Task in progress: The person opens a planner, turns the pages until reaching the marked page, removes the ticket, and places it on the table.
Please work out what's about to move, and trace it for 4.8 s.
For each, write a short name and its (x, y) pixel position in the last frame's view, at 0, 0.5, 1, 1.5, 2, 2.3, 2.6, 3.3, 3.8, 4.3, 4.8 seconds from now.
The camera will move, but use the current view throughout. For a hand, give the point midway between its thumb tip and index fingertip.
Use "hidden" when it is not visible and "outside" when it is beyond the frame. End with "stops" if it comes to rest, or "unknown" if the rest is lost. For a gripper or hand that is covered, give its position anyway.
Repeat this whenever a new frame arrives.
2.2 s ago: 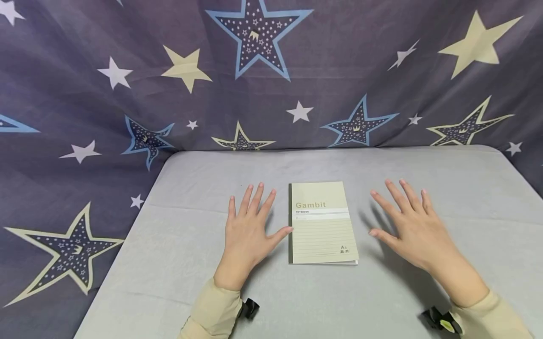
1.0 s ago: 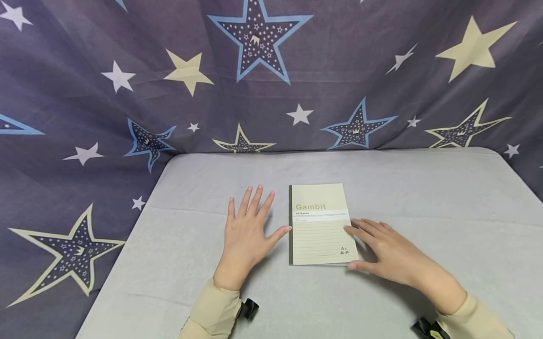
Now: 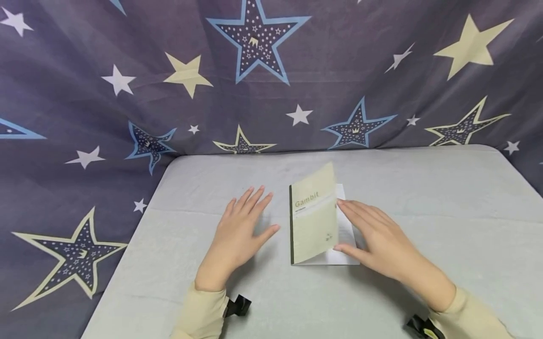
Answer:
pale green Gambit notebook: (319, 221) (315, 218) (295, 220) (291, 224) stops
left hand: (270, 208) (259, 205) (246, 206) (239, 218) (247, 233) stops
right hand: (330, 223) (291, 236) (285, 258) (323, 237) (341, 241) (341, 241) (338, 240) (335, 241) (333, 249) (333, 247) (330, 242)

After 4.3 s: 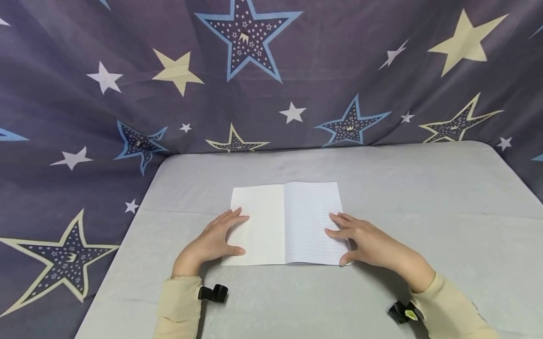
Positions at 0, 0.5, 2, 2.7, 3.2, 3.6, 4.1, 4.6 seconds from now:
right hand: (327, 246) (324, 241) (272, 257) (317, 242) (331, 247) (329, 244) (327, 243) (322, 233)

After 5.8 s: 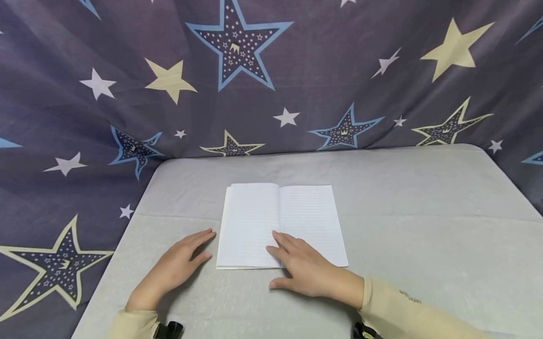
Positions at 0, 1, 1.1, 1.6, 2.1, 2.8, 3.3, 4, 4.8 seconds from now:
left hand: (208, 241) (230, 246) stops
right hand: (263, 264) (295, 248) (305, 246) (325, 246) (322, 241) (296, 232) (264, 247) (266, 269) (317, 244)

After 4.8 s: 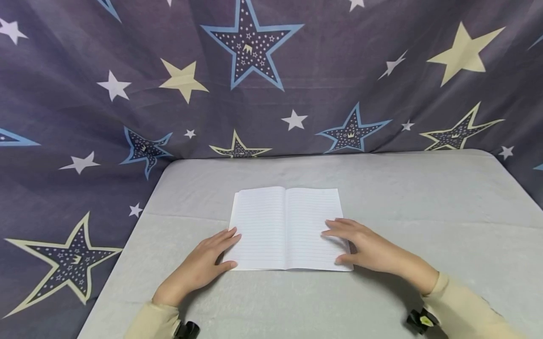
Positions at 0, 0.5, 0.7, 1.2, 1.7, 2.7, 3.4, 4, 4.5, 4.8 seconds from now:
right hand: (323, 247) (331, 251) (330, 250) (324, 229) (289, 231) (273, 269) (329, 251) (326, 244) (308, 229) (279, 244)

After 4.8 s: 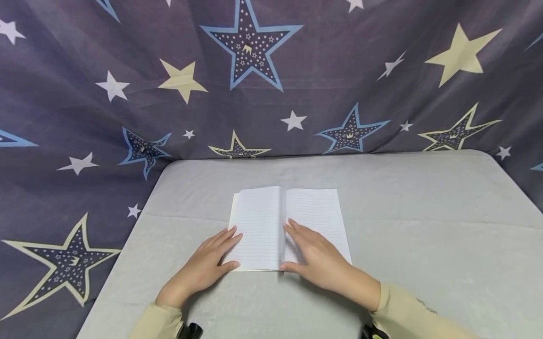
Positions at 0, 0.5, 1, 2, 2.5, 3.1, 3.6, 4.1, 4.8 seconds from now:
left hand: (235, 247) (216, 242) (237, 245) (238, 247) unknown
right hand: (278, 244) (271, 265) (271, 265) (331, 248) (329, 247) (322, 228) (282, 248) (273, 272) (282, 265)

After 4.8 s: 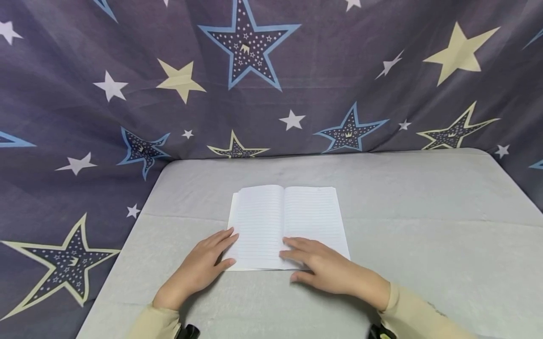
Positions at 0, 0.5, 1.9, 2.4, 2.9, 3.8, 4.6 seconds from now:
right hand: (281, 264) (326, 245) (311, 225) (274, 248) (274, 269) (304, 251) (332, 249)

